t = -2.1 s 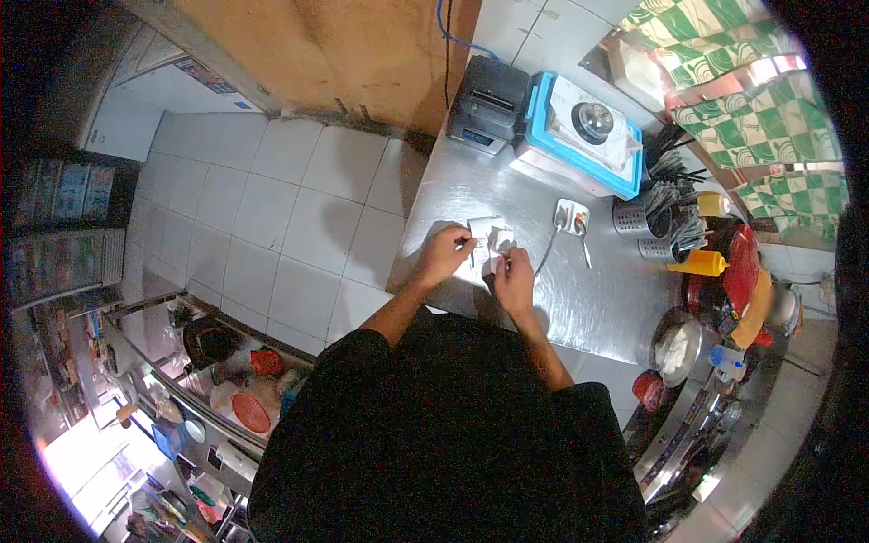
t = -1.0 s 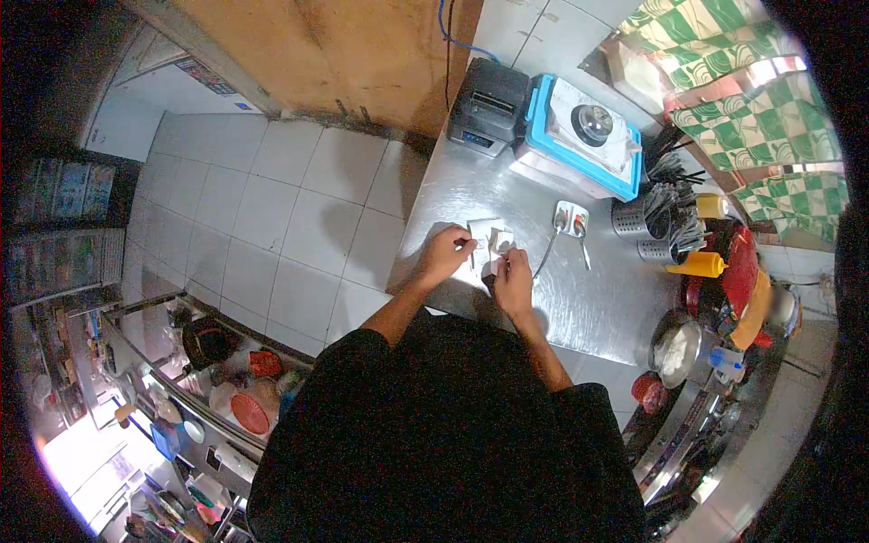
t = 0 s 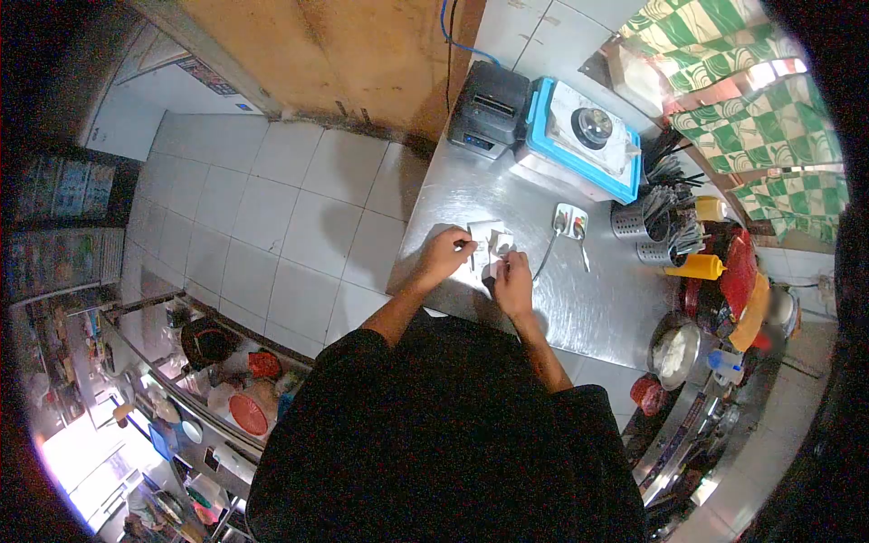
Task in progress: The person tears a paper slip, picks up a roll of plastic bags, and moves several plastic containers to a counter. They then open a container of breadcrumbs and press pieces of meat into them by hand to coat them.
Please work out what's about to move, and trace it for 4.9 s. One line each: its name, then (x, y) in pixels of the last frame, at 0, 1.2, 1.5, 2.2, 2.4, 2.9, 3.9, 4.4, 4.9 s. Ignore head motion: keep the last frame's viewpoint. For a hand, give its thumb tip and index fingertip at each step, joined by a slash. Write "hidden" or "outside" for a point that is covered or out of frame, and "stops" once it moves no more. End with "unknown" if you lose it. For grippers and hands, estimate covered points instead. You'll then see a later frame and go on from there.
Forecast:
white paper slip: (489, 244) (498, 191) (497, 191) (468, 238) (468, 238) hidden hidden hidden hidden
white roll of plastic bags: (236, 466) (236, 466) (236, 466) (233, 517) (220, 518) (136, 482) (132, 362) hidden hidden
left hand: (475, 241)/(470, 240) (326, 348)/(324, 349) (349, 409)/(349, 411) (277, 482)/(262, 497) (270, 483)/(261, 496) (192, 465)/(185, 448) (176, 353)/(183, 340) (191, 371)/(194, 362) (203, 368)/(211, 363)
right hand: (502, 260)/(505, 255) (502, 188)/(505, 182) (501, 188)/(500, 177) (323, 303)/(313, 289) (300, 332)/(286, 323) (235, 347)/(237, 343) (175, 341)/(179, 334) (225, 258)/(221, 252) (189, 284)/(192, 266)

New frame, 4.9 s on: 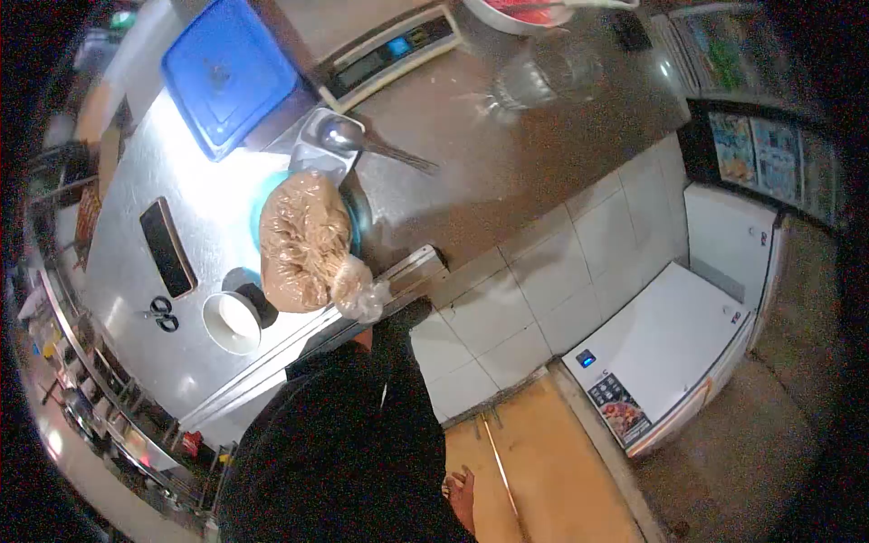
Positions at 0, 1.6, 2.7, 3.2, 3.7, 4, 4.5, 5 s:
right hand: (448, 474)/(464, 464) (463, 434)/(465, 428) unknown

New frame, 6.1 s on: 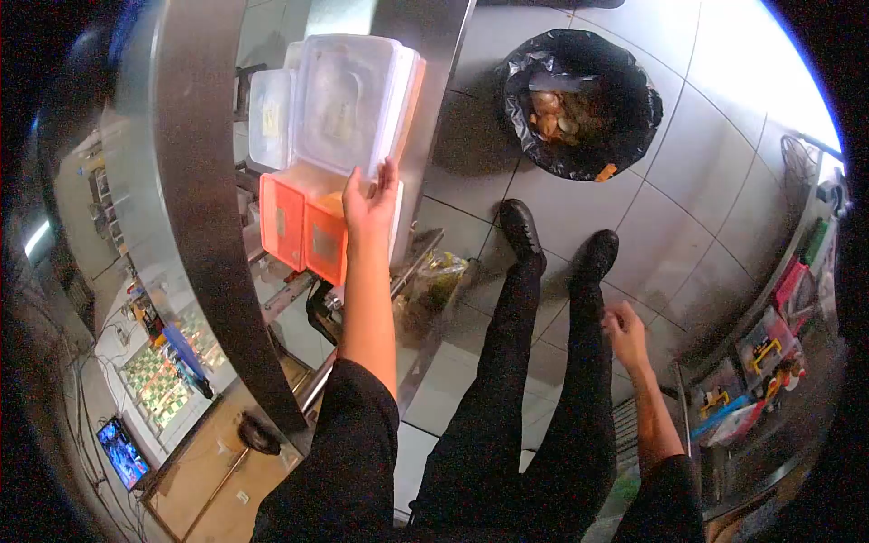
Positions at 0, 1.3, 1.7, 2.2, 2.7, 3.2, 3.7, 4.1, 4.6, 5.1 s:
large clear container of white flour: (350, 106) (493, 110) (632, 175) (623, 199) (617, 207) (595, 215) (610, 223) (601, 222) (481, 218) hidden
small clear lidded container: (272, 119) (272, 119) (272, 119) (272, 119) (293, 110) (298, 113) (317, 102) (321, 177) (304, 240) (341, 294)
large plastic container of breadcrumbs: (413, 109) (413, 109) (359, 101) (383, 89) (372, 95) stops
clear container lid with white labels: hidden (348, 94) (348, 96) (373, 82) (363, 91) stops
left hand: (355, 162)/(377, 164) (462, 217)/(466, 198) (381, 141)/(399, 135) (437, 125)/(447, 118) (304, 150)/(322, 152) (304, 148)/(317, 146) (318, 145)/(329, 141) (316, 241)/(327, 219) (301, 279)/(315, 266) (291, 324)/(313, 291)
right hand: (610, 310)/(609, 307) (528, 166)/(530, 156) (665, 242)/(679, 225) (664, 262)/(672, 241) (659, 273)/(667, 251) (637, 278)/(649, 251) (649, 285)/(661, 257) (643, 281)/(654, 255) (539, 267)/(547, 225) (307, 253)/(316, 202)

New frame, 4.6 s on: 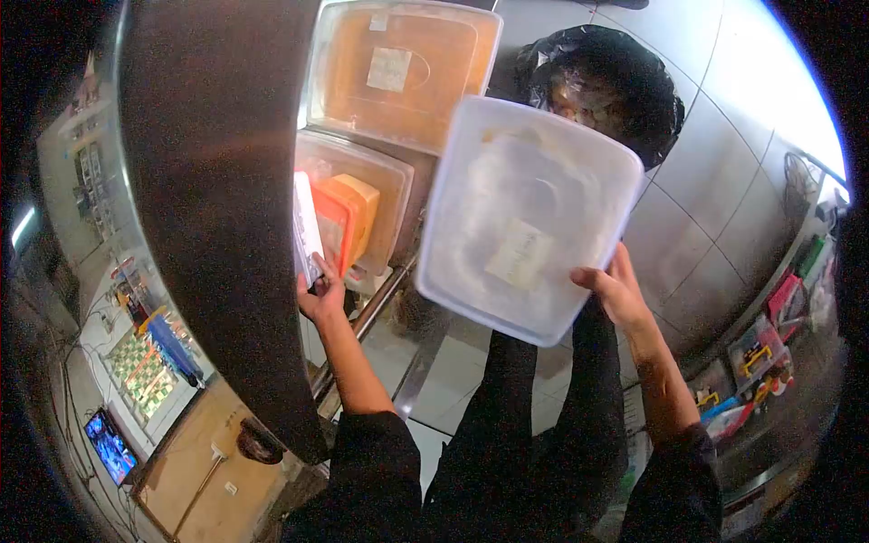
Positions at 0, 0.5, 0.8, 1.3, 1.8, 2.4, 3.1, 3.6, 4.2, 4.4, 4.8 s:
small clear lidded container: (307, 228) (351, 294) hidden hidden hidden hidden hidden hidden hidden hidden hidden
large plastic container of breadcrumbs: (403, 76) (403, 76) (403, 76) (403, 76) (434, 77) (416, 76) (576, 185) (718, 396) outside (235, 516) (180, 438)
clear container lid with white labels: (398, 71) (398, 71) (398, 71) (398, 71) (426, 73) (407, 69) (587, 184) (724, 423) outside outside (160, 498)
left hand: (299, 269)/(314, 254) (291, 321)/(314, 284) (282, 296)/(298, 269) (280, 295)/(296, 272) (277, 297)/(298, 273) (262, 283)/(277, 265) (288, 287)/(299, 275) (458, 438)/(484, 435) (301, 523)/(312, 505) (265, 488)/(280, 476) (237, 460)/(265, 461)
right hand: (574, 273)/(578, 227) (318, 247)/(328, 187) (275, 255)/(308, 216) (292, 264)/(320, 245) (449, 120)/(491, 118) (452, 122)/(463, 108) (659, 281)/(657, 250) (754, 468)/(761, 436) unknown

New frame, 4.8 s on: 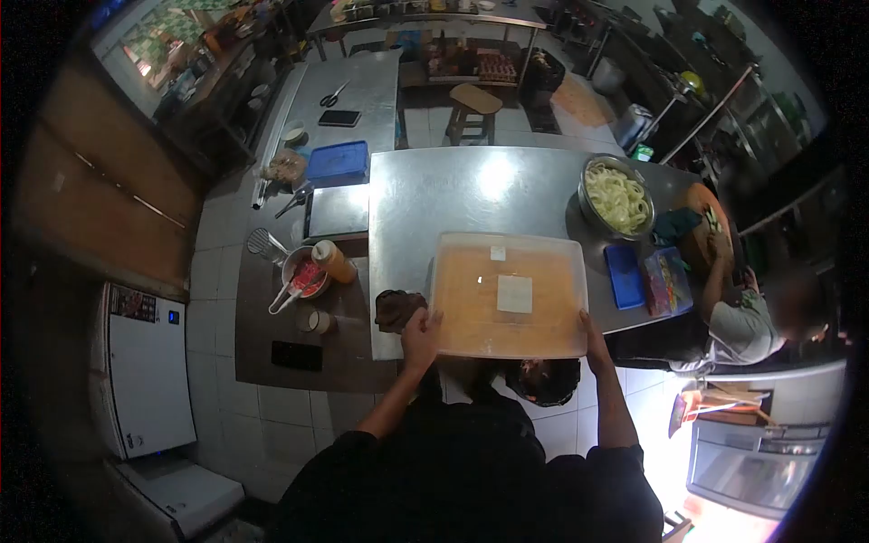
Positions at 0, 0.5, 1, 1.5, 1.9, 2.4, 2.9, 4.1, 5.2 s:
clear container lid with white labels: (512, 292) (519, 276) (521, 276) (532, 268) (523, 181) (590, 212) (595, 225) (601, 231) (601, 231)
left hand: (439, 307)/(429, 322) (437, 303)/(441, 317) (423, 302)/(450, 307) (445, 315)/(448, 321) (438, 321)/(436, 332) (424, 326)/(424, 337) (420, 328)/(422, 339) (447, 296)/(442, 290) (471, 299)/(466, 286)
right hand: (584, 307)/(569, 309) (555, 292)/(567, 271) (452, 346)/(449, 306) (473, 325)/(461, 282) (507, 159)/(503, 152) (553, 144)/(557, 147) (577, 159)/(584, 143) (489, 260)/(490, 263) (475, 284)/(467, 296)

